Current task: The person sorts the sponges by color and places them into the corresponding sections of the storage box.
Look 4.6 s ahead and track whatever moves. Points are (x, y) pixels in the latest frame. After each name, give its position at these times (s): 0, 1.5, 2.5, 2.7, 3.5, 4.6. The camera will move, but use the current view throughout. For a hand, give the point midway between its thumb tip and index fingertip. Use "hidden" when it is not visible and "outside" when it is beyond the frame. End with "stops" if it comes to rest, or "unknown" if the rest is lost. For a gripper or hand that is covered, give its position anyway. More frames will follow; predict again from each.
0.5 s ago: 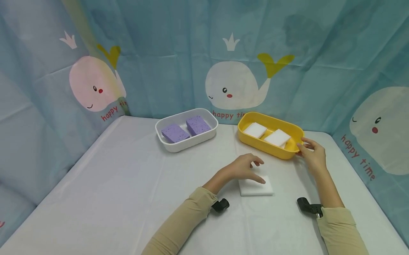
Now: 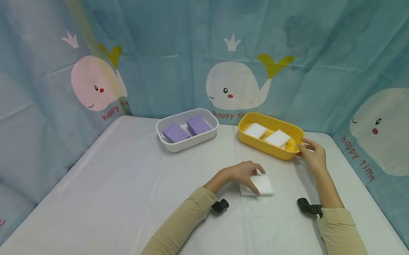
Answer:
white rectangular sponge: (256, 186) (258, 178) (258, 173) (258, 171) (263, 151) (267, 132)
left hand: (259, 186) (258, 180) (258, 174) (257, 172) (261, 152) (266, 133)

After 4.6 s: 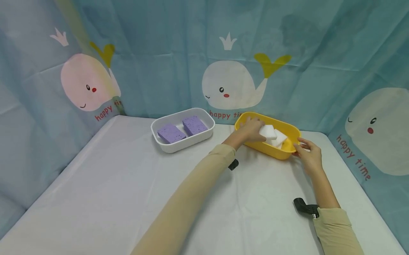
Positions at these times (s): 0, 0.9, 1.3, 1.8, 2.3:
left hand: (263, 133) (266, 129) (265, 129) (258, 128) (251, 130)

